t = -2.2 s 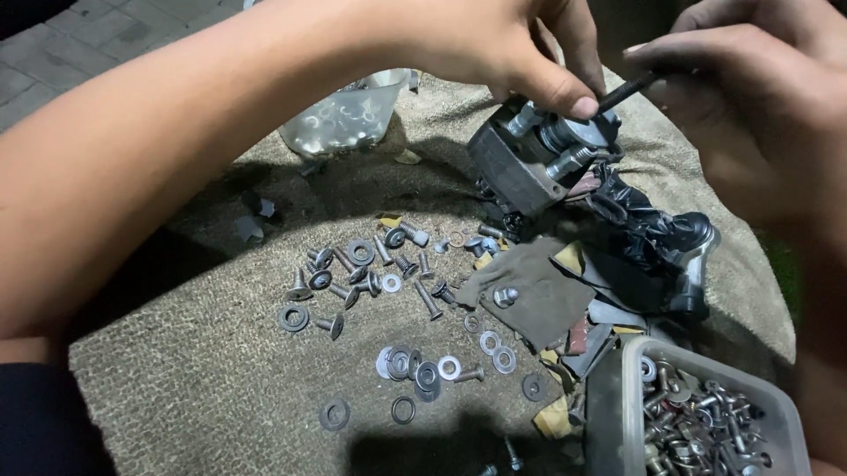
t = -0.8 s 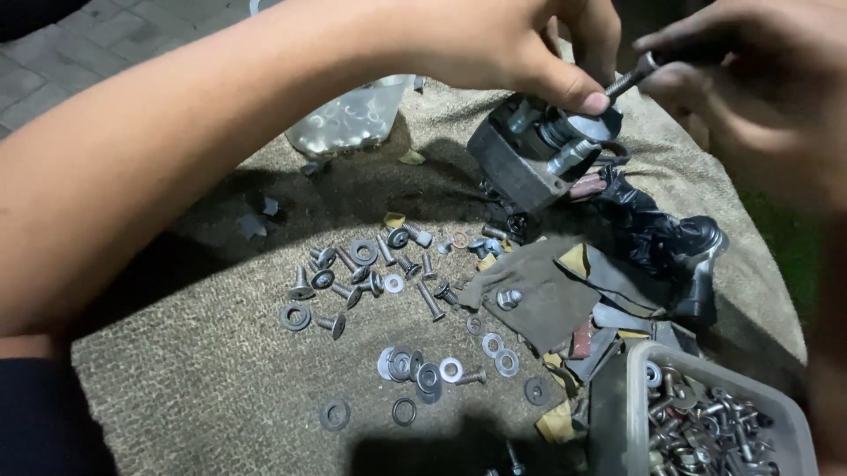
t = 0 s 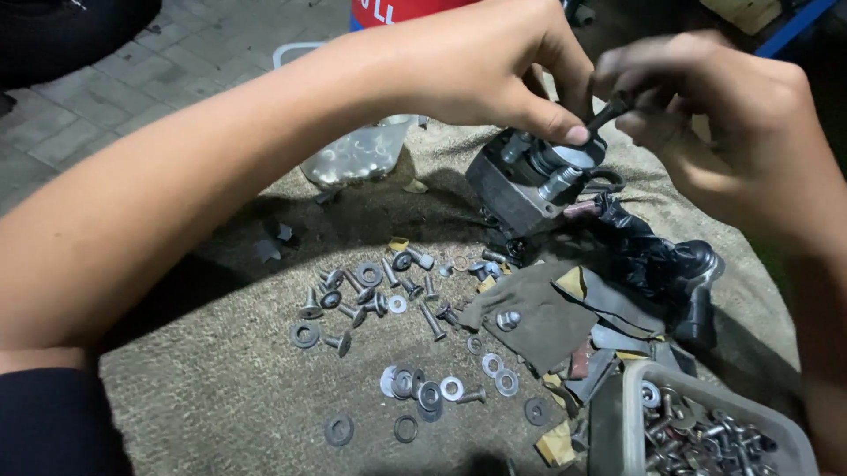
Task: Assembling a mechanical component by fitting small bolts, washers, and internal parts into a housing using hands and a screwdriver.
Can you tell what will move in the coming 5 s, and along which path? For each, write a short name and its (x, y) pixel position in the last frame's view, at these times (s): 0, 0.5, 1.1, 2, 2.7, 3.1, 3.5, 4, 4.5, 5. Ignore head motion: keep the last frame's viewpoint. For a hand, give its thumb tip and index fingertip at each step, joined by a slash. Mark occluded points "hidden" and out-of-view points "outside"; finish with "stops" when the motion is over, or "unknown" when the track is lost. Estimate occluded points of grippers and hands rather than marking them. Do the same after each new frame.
metal housing with threaded studs: (525, 182) (528, 185) (522, 180) (522, 179) (522, 177) (524, 177) (526, 178) (527, 180) (536, 206) (538, 206)
long bolt with stack of washers: (597, 122) (600, 128) (588, 113) (592, 113) (589, 106) (591, 107) (583, 118) (581, 118) (600, 135) (606, 127)
large flat steel washer: (577, 151) (582, 155) (569, 143) (571, 139) (572, 133) (574, 135) (568, 137) (568, 137) (577, 166) (589, 142)
left hand: (585, 142)/(574, 139) (587, 146)/(587, 140) (577, 132)/(567, 126) (578, 127)/(571, 118) (576, 125)/(566, 121) (580, 126)/(567, 121) (623, 70)/(624, 54) (624, 79)/(603, 77) (595, 109)/(597, 92) (599, 193)/(610, 96)
right hand: (618, 114)/(612, 82) (625, 121)/(624, 93) (576, 128)/(615, 100) (629, 159)/(613, 93) (706, 109)/(629, 67) (651, 112)/(630, 92) (592, 125)/(611, 84) (614, 112)/(620, 70) (593, 124)/(620, 101) (609, 101)/(625, 90)

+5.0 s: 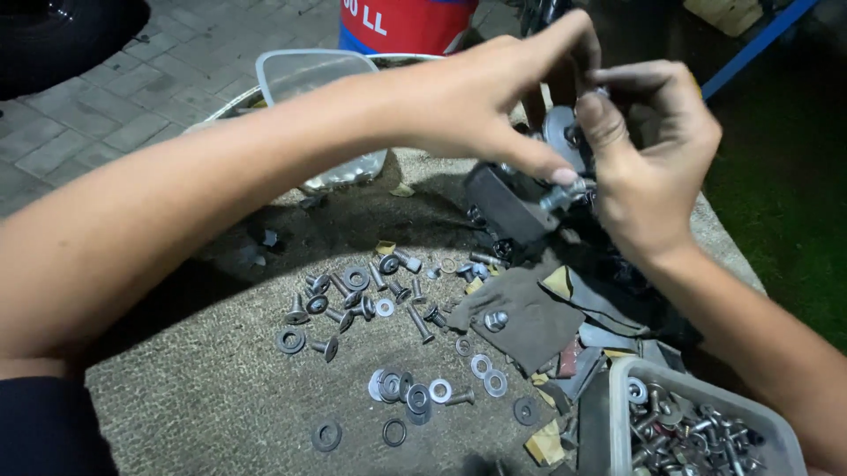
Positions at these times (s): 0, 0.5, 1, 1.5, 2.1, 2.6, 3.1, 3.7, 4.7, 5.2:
metal housing with threaded studs: (519, 198) (510, 187) (507, 191) (504, 177) (510, 182) (515, 182) (514, 189) (519, 197) stops
long bolt with stack of washers: (582, 119) (566, 98) (561, 104) (558, 99) (559, 101) (573, 107) (585, 116) (591, 121) stops
large flat steel washer: (566, 135) (548, 120) (537, 127) (533, 107) (544, 118) (555, 121) (563, 126) (574, 141) (569, 143) hidden
left hand: (577, 184)/(583, 88) (577, 125)/(567, 114) (557, 123)/(546, 109) (552, 108)/(550, 99) (555, 117)/(552, 108) (571, 125)/(563, 115) (580, 134)/(576, 105) (580, 143)/(570, 127) (576, 140)/(563, 130) (578, 143)/(562, 132)
right hand: (583, 93)/(600, 83) (562, 90)/(589, 76) (576, 97)/(581, 63) (552, 95)/(578, 72) (563, 94)/(575, 77) (585, 99)/(591, 92) (590, 118)/(593, 78) (592, 145)/(613, 87) (597, 134)/(628, 101) (588, 155)/(615, 97)

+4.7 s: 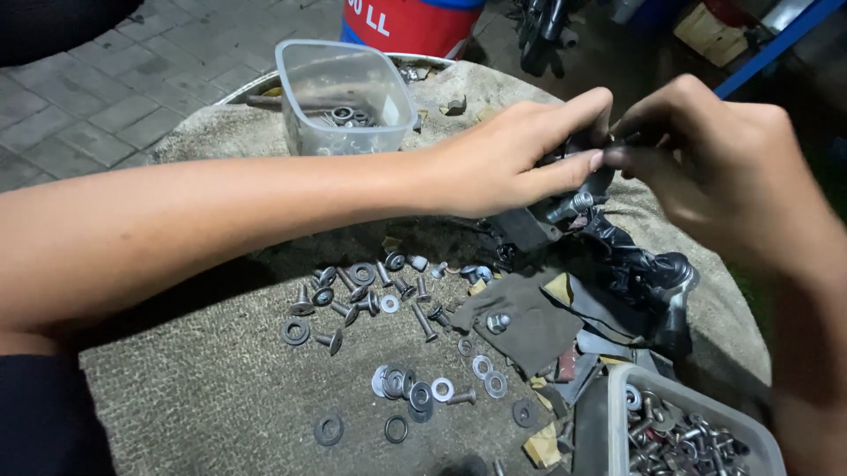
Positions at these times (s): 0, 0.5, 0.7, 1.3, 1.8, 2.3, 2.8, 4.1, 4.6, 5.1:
metal housing with threaded studs: (536, 216) (534, 219) (534, 217) (531, 216) (530, 214) (526, 212) (523, 209) (530, 222) (549, 236) (549, 245)
long bolt with stack of washers: (610, 145) (612, 147) (614, 144) (612, 143) (607, 140) (602, 143) (609, 151) (605, 147) (646, 123) (701, 92)
large flat steel washer: (592, 165) hidden hidden hidden hidden (579, 157) (577, 161) (580, 160) (658, 125) (744, 87)
left hand: (601, 163)/(586, 152) (602, 166)/(585, 153) (601, 164)/(591, 153) (597, 164)/(588, 151) (594, 162)/(582, 147) (595, 155)/(583, 150) (602, 166)/(605, 157) (600, 176)/(596, 149) (607, 291)/(656, 158) (618, 180)/(623, 74)
right hand: (611, 157)/(644, 128) (602, 177)/(631, 123) (597, 157)/(653, 139) (590, 159)/(637, 133) (597, 164)/(627, 115) (610, 132)/(623, 122) (625, 133)/(631, 126) (617, 123)/(644, 126) unknown

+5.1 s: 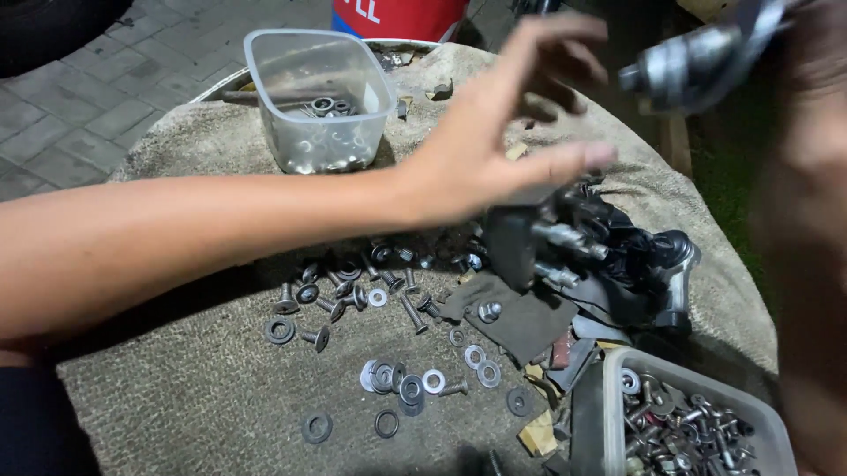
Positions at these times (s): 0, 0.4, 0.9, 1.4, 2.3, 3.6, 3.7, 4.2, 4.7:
long bolt with stack of washers: (695, 63) (651, 35) (591, 59) (572, 76) (555, 127) (575, 108) (571, 105) (576, 123) (585, 134)
large flat steel washer: (738, 56) (680, 43) (599, 90) (572, 119) (447, 180) (447, 180) hidden hidden hidden
left hand: (605, 164)/(607, 48) (597, 54)/(620, 11) (583, 11)/outside (586, 11)/(589, 0) (609, 79)/(622, 40) (572, 53)/(583, 80) (606, 70)/(616, 86) (591, 116)/(557, 126) (593, 123)/(528, 152)
right hand: (798, 14)/(722, 6) (731, 33)/(709, 29) (611, 119)/(611, 76) (602, 125)/(605, 90) (577, 131)/(563, 75) (628, 66)/(635, 63) (615, 82)/(624, 72) (611, 100)/(619, 120) (583, 164)/(602, 163)

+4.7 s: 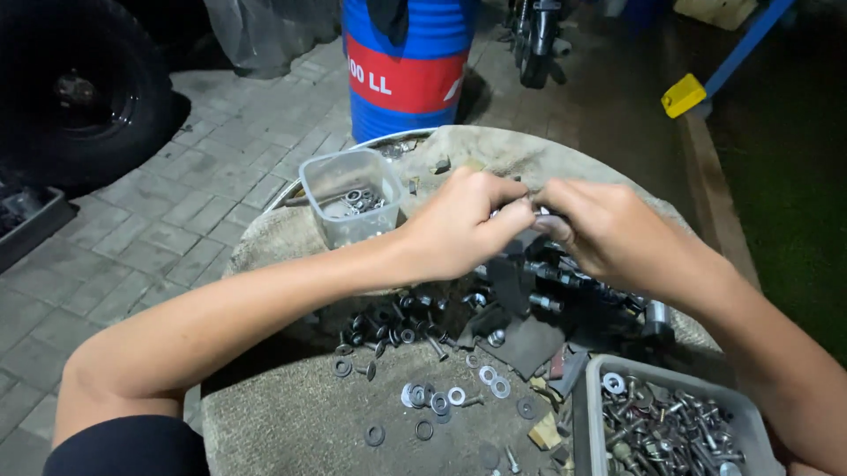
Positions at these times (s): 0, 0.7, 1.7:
long bolt with stack of washers: (532, 212) (521, 213) (506, 188)
left hand: (530, 209)/(491, 232) (512, 200)/(478, 220) (505, 181)/(470, 206)
right hand: (540, 229)/(554, 225) (531, 222)/(541, 202) (567, 221)/(533, 189)

